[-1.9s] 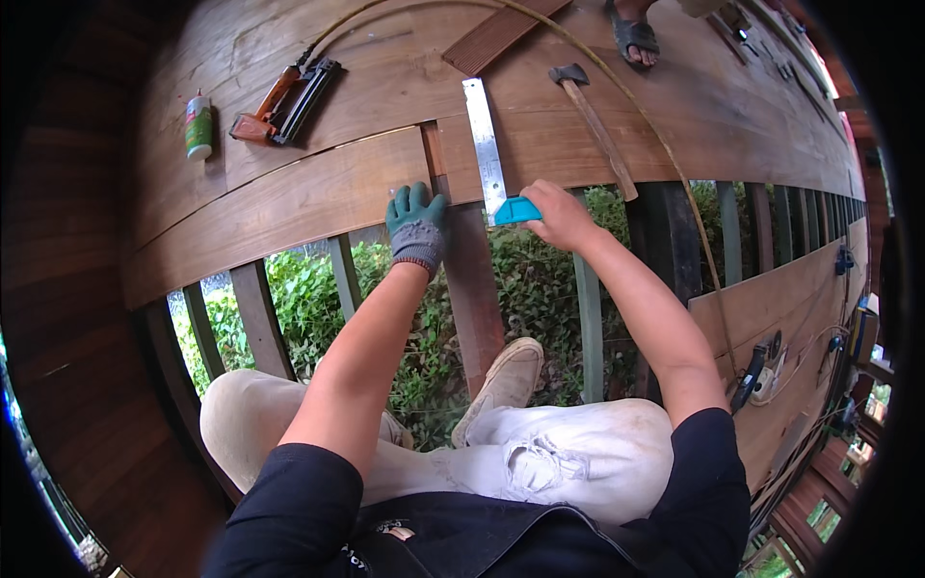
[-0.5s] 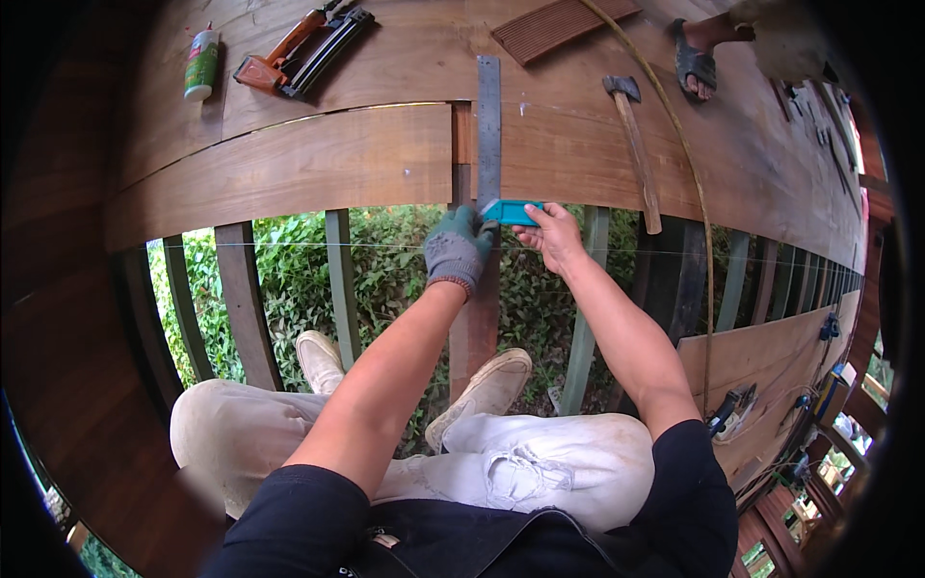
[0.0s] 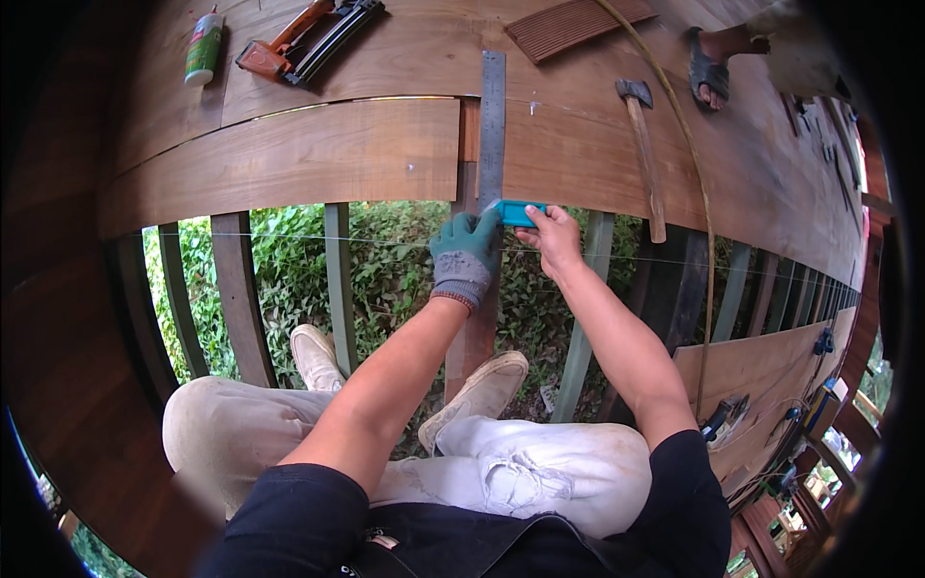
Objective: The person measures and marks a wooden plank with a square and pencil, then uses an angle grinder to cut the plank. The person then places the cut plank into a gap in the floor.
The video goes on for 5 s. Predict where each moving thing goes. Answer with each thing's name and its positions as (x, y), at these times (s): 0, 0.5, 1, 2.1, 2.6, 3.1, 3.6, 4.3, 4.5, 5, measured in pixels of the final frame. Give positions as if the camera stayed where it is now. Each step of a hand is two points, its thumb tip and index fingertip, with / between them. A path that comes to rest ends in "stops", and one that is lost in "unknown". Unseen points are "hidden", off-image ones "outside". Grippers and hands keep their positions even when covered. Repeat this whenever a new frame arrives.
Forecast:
left hand: (494, 237)/(494, 219) (514, 227)/(522, 195) (525, 225)/(529, 191) stops
right hand: (528, 206)/(526, 207) (531, 204)/(526, 207) (537, 204)/(532, 210) (535, 207)/(530, 212) (535, 204)/(532, 209) (536, 203)/(532, 207) (534, 203)/(531, 207) (534, 201)/(529, 208) (536, 201)/(531, 210) (551, 208)/(549, 210)

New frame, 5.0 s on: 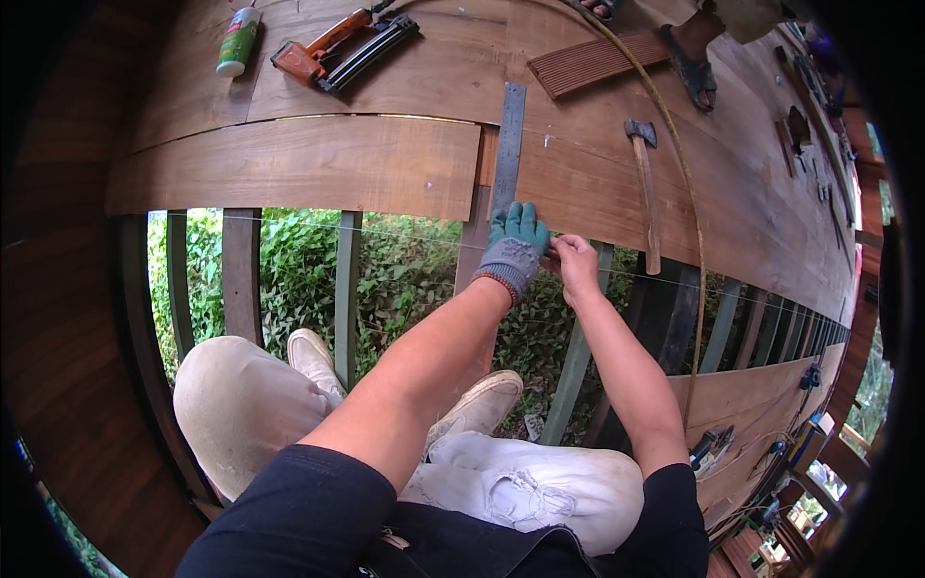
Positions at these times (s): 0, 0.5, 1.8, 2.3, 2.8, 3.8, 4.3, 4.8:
black marking pen: hidden hidden hidden hidden hidden (502, 138) (536, 172) (574, 168)
right hand: (555, 237)/(552, 238) (575, 237)/(578, 236) (754, 87)/(746, 78) unknown

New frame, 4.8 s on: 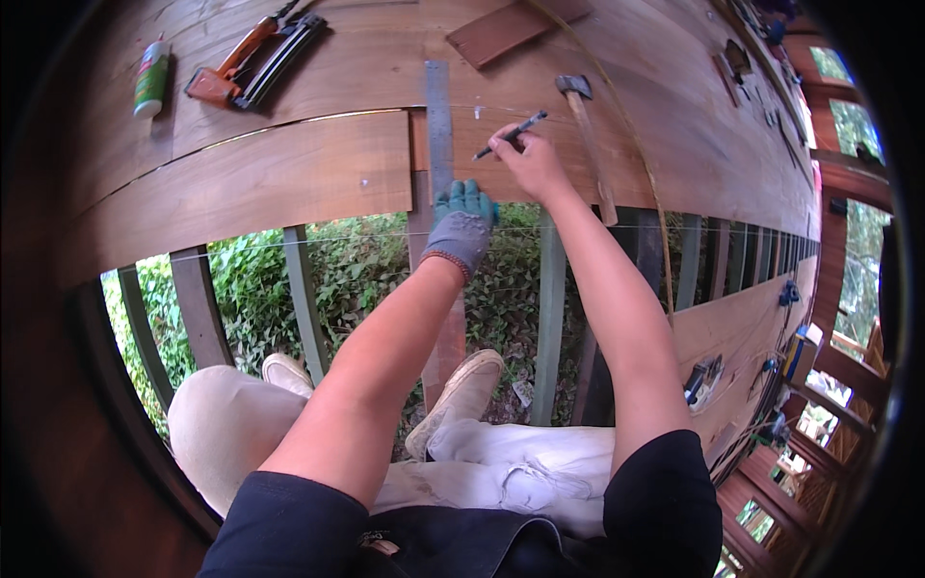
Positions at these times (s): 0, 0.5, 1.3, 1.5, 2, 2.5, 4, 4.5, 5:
metal try square with teal handle: (441, 140) (448, 140) (449, 134) (449, 133) (445, 126) (448, 160) (449, 133) (451, 137) (446, 142)
black marking pen: (510, 134) (452, 170) (431, 161) (432, 164) (438, 145) (427, 113) (454, 155) (448, 177) (453, 127)
left hand: (481, 216)/(477, 191) (476, 207)/(476, 188) (472, 207)/(473, 185) (472, 202)/(477, 179) (485, 216)/(484, 184) (485, 218)/(484, 192) (491, 210)/(490, 191) (493, 202)/(490, 184) (488, 216)/(484, 191)
right hand: (490, 143)/(492, 143) (440, 183)/(445, 179) (428, 182)/(436, 171) (429, 181)/(439, 172) (429, 161)/(440, 156) (422, 132)/(435, 121) (439, 165)/(442, 162) (440, 186)/(443, 182) (440, 138)/(444, 134)

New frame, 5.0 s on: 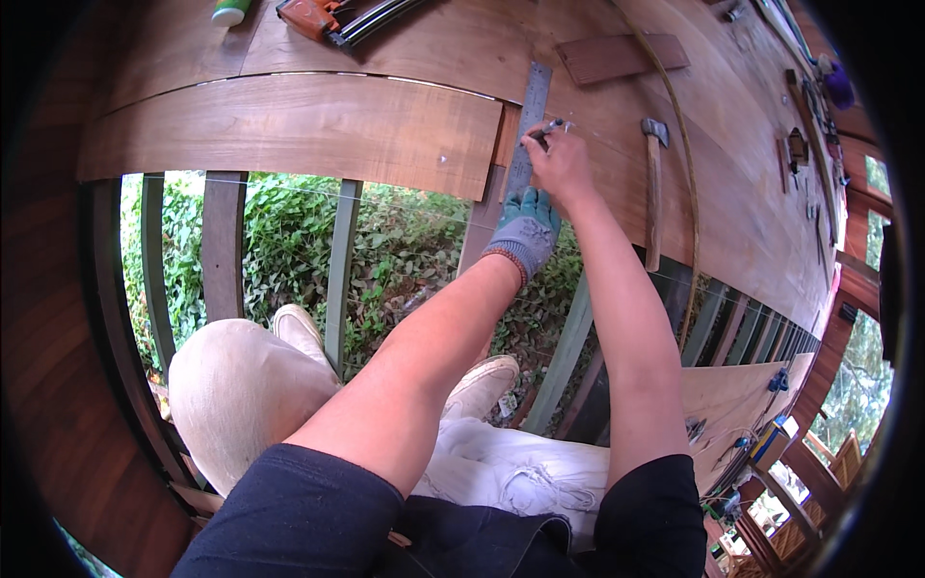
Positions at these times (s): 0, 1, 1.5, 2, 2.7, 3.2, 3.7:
metal try square with teal handle: (523, 144) (523, 142) (533, 139) (500, 145) (564, 147) (552, 150) (519, 149)
black marking pen: (541, 133) (575, 208) (595, 202) (533, 211) (578, 195) (565, 207) (528, 206)
left hand: (543, 227)/(546, 202) (537, 225)/(545, 201) (543, 235)/(545, 206) (481, 184)/(478, 191) (409, 149)/(425, 171) (411, 168)/(414, 173) (398, 165)/(396, 173)
right hand: (526, 140)/(529, 137) (568, 213)/(569, 223) (570, 211)/(573, 211) (507, 221)/(510, 215) (540, 195)/(541, 199) (525, 207)/(535, 208) (489, 205)/(501, 207)

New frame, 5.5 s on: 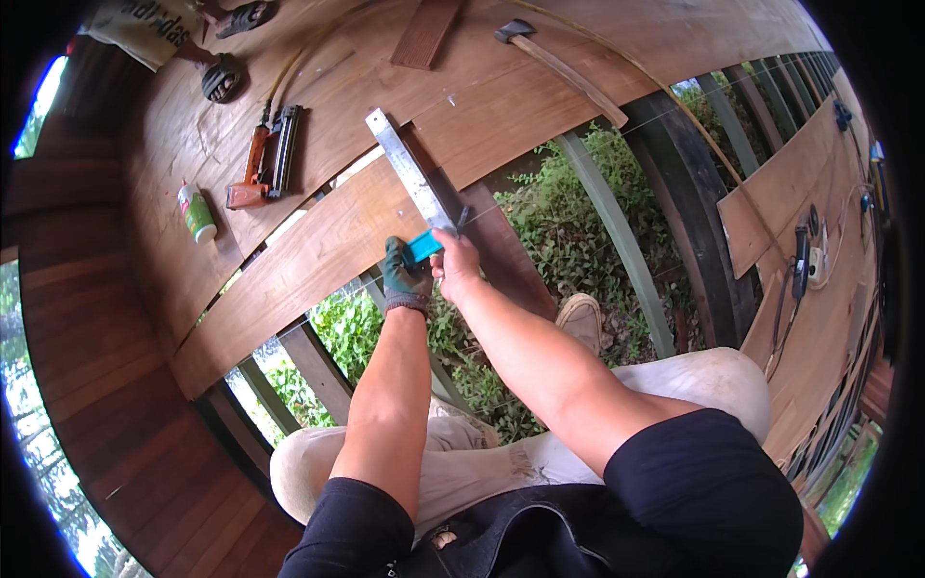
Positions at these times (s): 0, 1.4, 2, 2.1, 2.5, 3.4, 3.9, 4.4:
metal try square with teal handle: (413, 179) (420, 178) (415, 173) (414, 172) (415, 173) (514, 9) (476, 74) (604, 100)
black marking pen: (461, 223) (472, 220) (473, 219) (473, 219) (472, 219) (584, 6) (567, 52) (682, 117)
long wooden plank: (299, 266) (292, 270) (297, 261) (298, 261) (301, 260) (308, 261) (298, 269) (273, 298)
left hand: (392, 240)/(400, 242) (382, 238)/(402, 227) (390, 239)/(407, 236) (391, 240)/(408, 238) (387, 239)/(410, 236) (415, 234)/(426, 238) (354, 204)/(337, 191) (382, 192)/(361, 184)
right hand: (433, 230)/(440, 235) (447, 223)/(450, 227) (445, 222)/(452, 229) (445, 221)/(453, 228) (441, 222)/(448, 229) (558, 28)/(568, 34) (548, 69)/(555, 67) (676, 135)/(679, 139)

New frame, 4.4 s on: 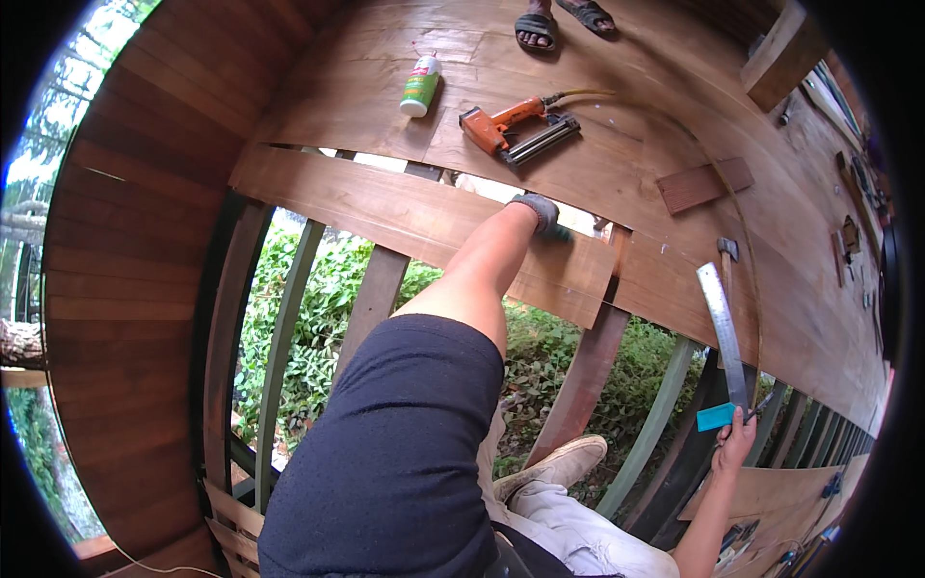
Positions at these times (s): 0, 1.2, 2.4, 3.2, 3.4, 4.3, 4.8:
metal try square with teal handle: (727, 347) (691, 349) (672, 380) (678, 361) (641, 366) (628, 370) (640, 368)
black marking pen: (753, 400) (713, 414) (659, 448) (672, 426) (649, 426) (630, 433) (645, 427)
long wooden plank: (416, 218) (452, 292) (517, 330) (512, 345) (522, 346) (555, 371) (562, 361)
left hand: (560, 247)/(547, 221) (555, 336)/(550, 303) (559, 320)/(554, 298) (532, 318)/(507, 307) (537, 314)/(517, 303) (635, 356)/(616, 338) (646, 336)/(625, 325)
right hand: (740, 406)/(739, 410) (696, 411)/(693, 415) (654, 440)/(648, 441) (660, 420)/(657, 421) (635, 423)/(633, 424) (615, 428)/(614, 429) (626, 425)/(626, 422)

